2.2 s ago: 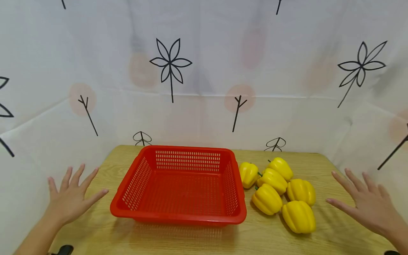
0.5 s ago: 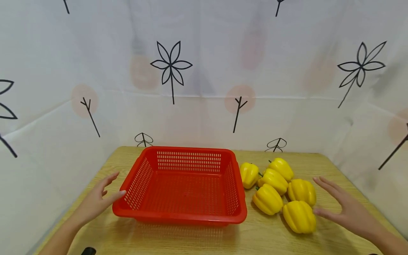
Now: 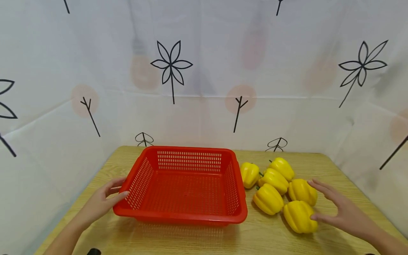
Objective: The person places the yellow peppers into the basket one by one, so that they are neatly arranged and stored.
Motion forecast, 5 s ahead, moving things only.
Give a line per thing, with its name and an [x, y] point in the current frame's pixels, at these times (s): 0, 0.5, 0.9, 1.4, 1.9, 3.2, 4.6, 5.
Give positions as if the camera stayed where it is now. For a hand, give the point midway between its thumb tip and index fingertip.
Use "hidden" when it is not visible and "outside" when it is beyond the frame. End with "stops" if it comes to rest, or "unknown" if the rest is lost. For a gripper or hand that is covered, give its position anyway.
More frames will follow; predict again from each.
yellow bell pepper: [300, 217] [300, 217] [300, 217] [300, 217] [299, 217] [295, 201] [267, 176] [255, 171]
right hand: [315, 200] [312, 208] [310, 214] [306, 219] [304, 220] [300, 201] [272, 175] [261, 172]

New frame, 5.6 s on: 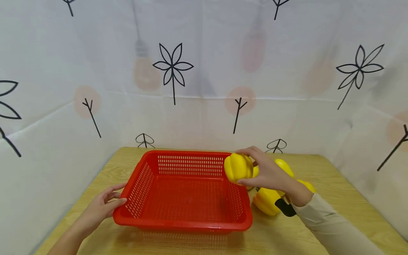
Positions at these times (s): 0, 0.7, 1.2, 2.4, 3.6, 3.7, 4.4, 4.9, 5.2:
yellow bell pepper: [238, 168] [217, 165] [202, 166] [171, 170] [160, 176] stops
right hand: [242, 169] [220, 166] [204, 166] [173, 170] [166, 176] [166, 175] [166, 167] [167, 164] [172, 164]

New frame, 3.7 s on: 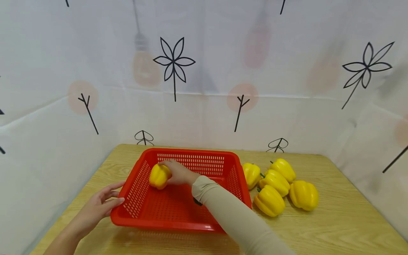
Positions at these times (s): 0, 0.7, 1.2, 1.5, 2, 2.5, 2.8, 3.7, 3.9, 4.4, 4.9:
right hand: [167, 175] [166, 166] [168, 164] [173, 164] [184, 165] [198, 165] [206, 166] [231, 172] [240, 175] [260, 180] [276, 181]

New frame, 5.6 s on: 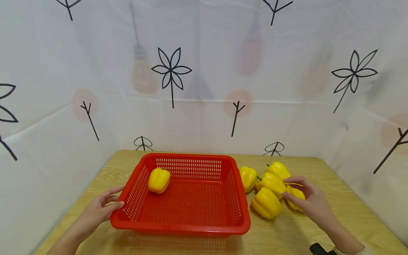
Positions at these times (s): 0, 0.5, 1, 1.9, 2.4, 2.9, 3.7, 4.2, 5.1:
yellow bell pepper: [298, 198] [298, 198] [298, 198] [300, 197] [300, 196] [303, 194] [302, 185] [296, 181] [276, 175]
right hand: [291, 188] [297, 192] [304, 196] [303, 198] [302, 198] [306, 193] [306, 184] [299, 179] [278, 174]

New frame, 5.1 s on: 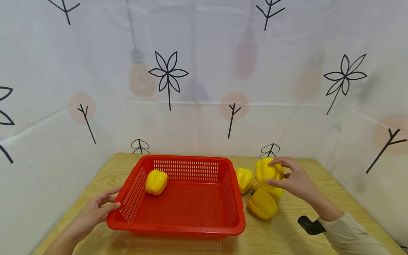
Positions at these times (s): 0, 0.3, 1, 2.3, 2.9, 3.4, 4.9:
yellow bell pepper: [269, 173] [260, 170] [240, 164] [202, 163] [187, 166] [179, 173] [178, 183]
right hand: [274, 174] [265, 172] [245, 165] [205, 163] [189, 166] [179, 174] [180, 174]

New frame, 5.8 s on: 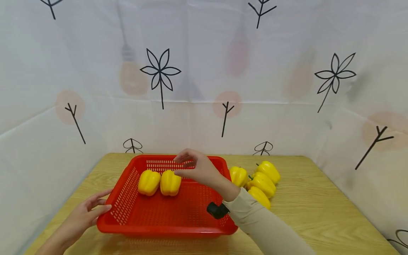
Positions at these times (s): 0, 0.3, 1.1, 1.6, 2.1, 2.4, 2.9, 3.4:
right hand: [180, 168] [185, 169] [211, 178] [226, 181] [239, 187] [243, 191] [252, 194] [257, 198]

